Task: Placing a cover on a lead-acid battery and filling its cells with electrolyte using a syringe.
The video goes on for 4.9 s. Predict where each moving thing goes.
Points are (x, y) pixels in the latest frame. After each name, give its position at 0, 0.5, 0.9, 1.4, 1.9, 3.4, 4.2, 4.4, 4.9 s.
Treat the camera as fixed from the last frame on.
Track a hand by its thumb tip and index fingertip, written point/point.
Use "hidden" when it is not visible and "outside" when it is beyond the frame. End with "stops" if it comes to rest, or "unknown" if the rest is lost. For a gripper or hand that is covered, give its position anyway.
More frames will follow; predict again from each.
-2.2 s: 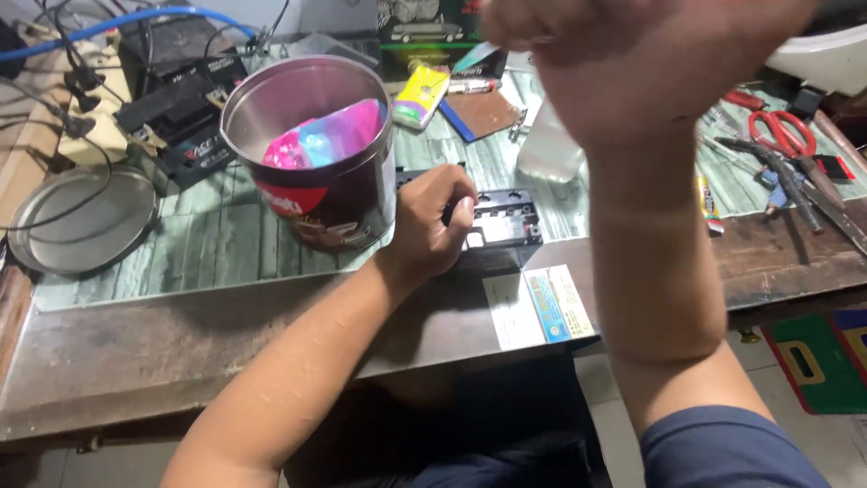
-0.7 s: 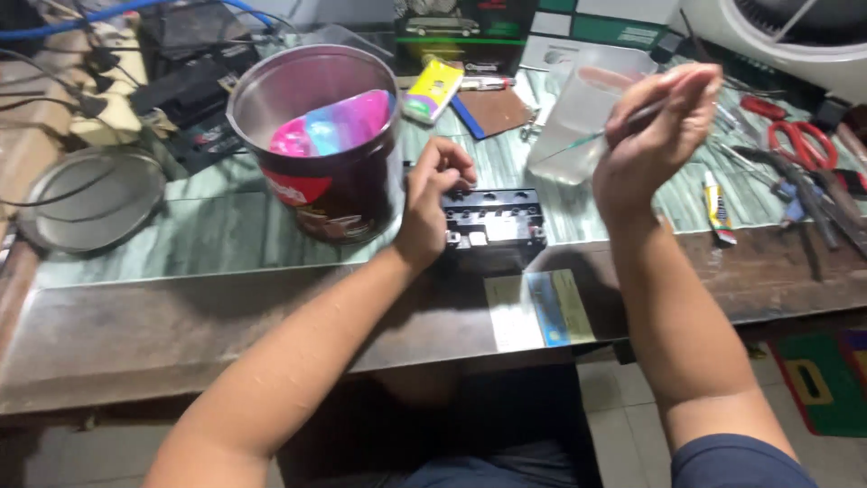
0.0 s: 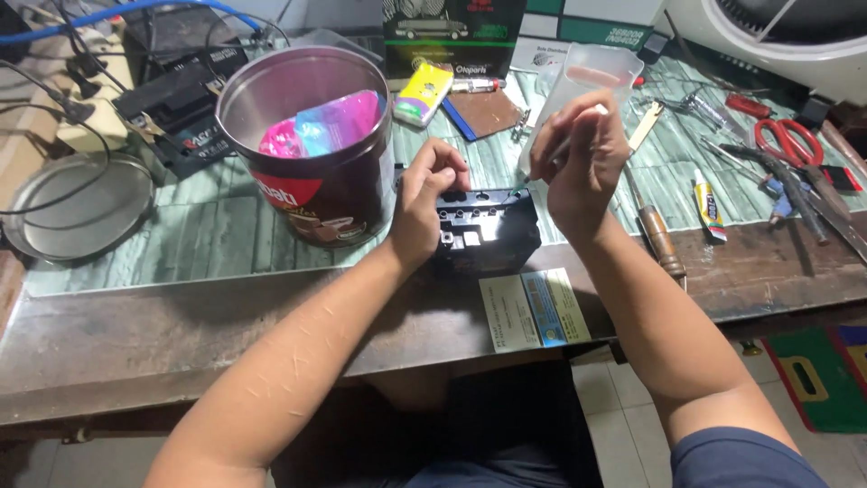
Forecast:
thin clear syringe with green needle hub: (569, 136) (496, 151) (531, 161) (528, 158) (520, 156) (511, 152) (513, 146) (513, 142) (514, 138)
left hand: (449, 172)/(461, 172) (505, 191)/(498, 169) (530, 180)/(527, 176) (520, 183)/(522, 174) (517, 180)/(512, 178) (507, 169)/(504, 178) stops
right hand: (588, 122)/(557, 129) (494, 136)/(508, 144) (540, 155)/(541, 129) (542, 145)/(556, 125) (523, 145)/(536, 145) (519, 135)/(528, 101) (518, 120)/(539, 72) (528, 112)/(545, 69) (531, 88)/(556, 59)

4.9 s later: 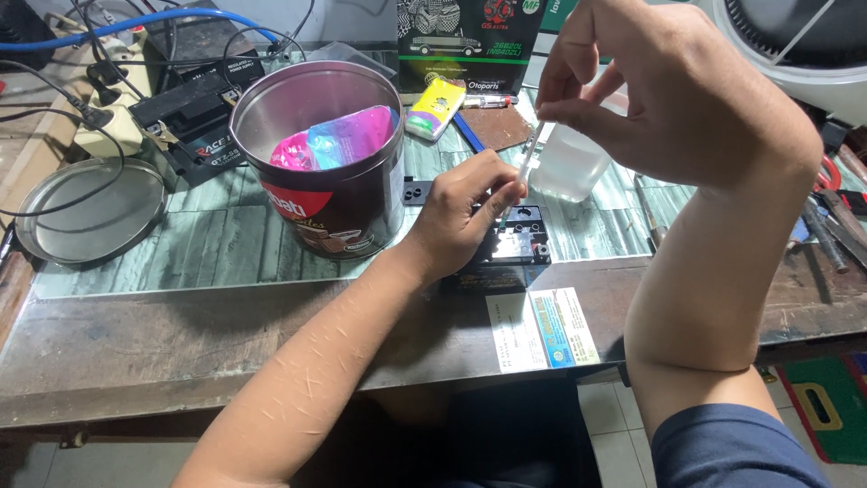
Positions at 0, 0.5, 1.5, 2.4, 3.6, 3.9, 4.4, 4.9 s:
thin clear syringe with green needle hub: (530, 157) (530, 153) (527, 150) (530, 156) (531, 157) (564, 120) (627, 34) (503, 97)
left hand: (518, 188)/(520, 198) (520, 188)/(520, 197) (510, 184)/(522, 190) (523, 200)/(509, 199) (523, 193)/(504, 181) (500, 180)/(492, 181) (495, 183)/(486, 200) (497, 185)/(488, 203)
right hand: (548, 108)/(575, 81) (558, 84)/(597, 60) (544, 68)/(576, 60) (519, 85)/(566, 53) (527, 189)/(519, 170) (559, 151)/(575, 124) (590, 56)/(606, 47) (753, 207)/(484, 90)

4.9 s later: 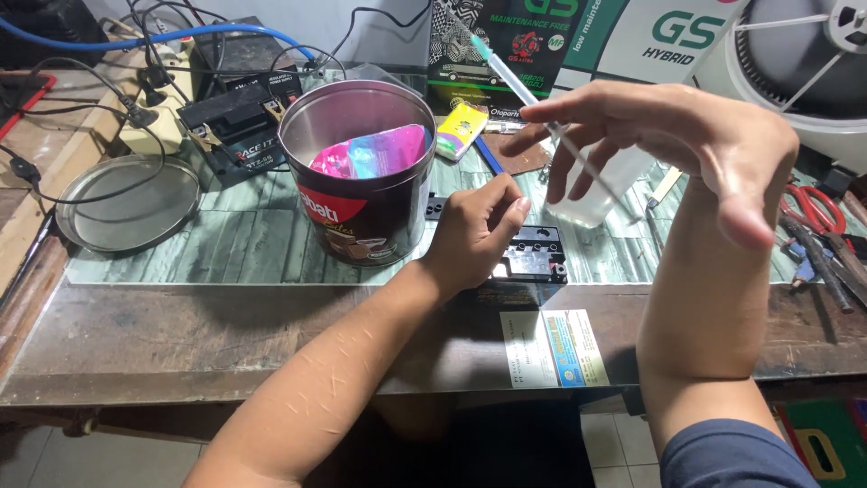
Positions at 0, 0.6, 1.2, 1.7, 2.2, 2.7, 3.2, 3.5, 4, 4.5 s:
thin clear syringe with green needle hub: (549, 123) (533, 154) (507, 152) (493, 153) (484, 164) (488, 155) (491, 150) (488, 144) (488, 140) (836, 18)
right hand: (777, 230)/(526, 116) (674, 226)/(509, 161) (561, 208)/(495, 181) (554, 138)/(489, 171) (539, 121)/(474, 179) (545, 70)/(479, 171) (490, 63)/(485, 164) (475, 65)/(499, 158) (494, 59)/(519, 145) (829, 24)/(848, 29)

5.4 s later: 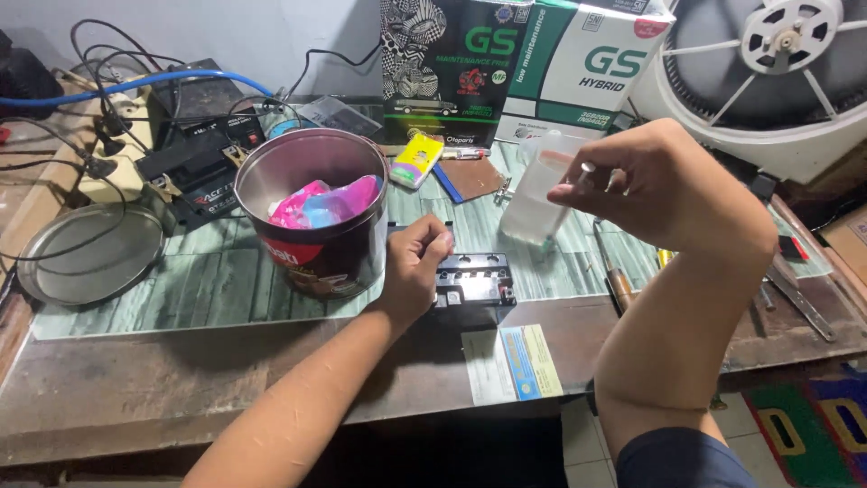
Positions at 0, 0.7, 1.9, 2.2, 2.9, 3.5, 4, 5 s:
thin clear syringe with green needle hub: (572, 198) (540, 184) (533, 223) (503, 241) (519, 239) (506, 252) (508, 244) (507, 237)
left hand: (445, 237)/(446, 257) (464, 241)/(455, 261) (459, 233)/(457, 257) (474, 244)/(464, 263) (522, 226)/(508, 208) (534, 233)/(525, 217) (522, 211)/(520, 201) (539, 184)/(560, 123)
right hand: (549, 208)/(577, 211) (539, 173)/(542, 170) (553, 214)/(529, 215) (510, 229)/(493, 239) (515, 235)/(506, 243) (523, 231)/(498, 245) (517, 224)/(503, 249) (518, 225)/(503, 248)

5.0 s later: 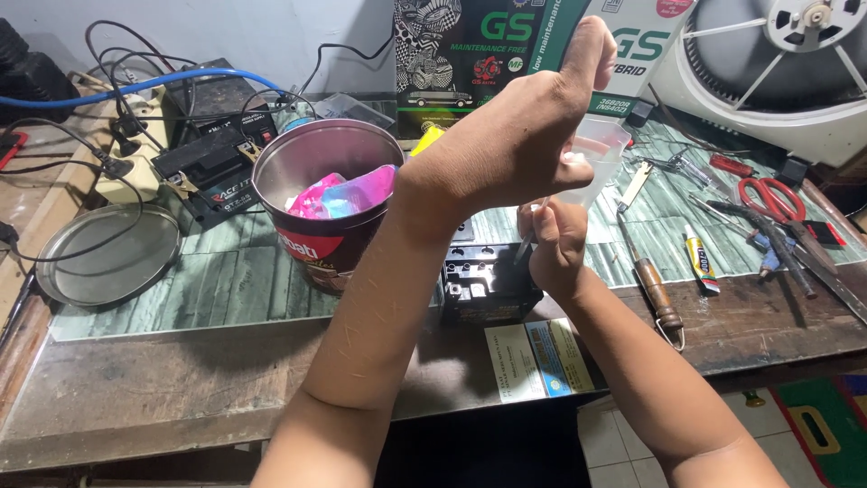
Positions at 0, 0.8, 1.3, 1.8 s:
left hand: (570, 161)/(596, 89) (566, 151)/(591, 81) (560, 169)/(570, 154) (551, 189)/(546, 210)
right hand: (543, 209)/(526, 236) (536, 208)/(523, 235) (567, 201)/(530, 223) (551, 189)/(522, 197)

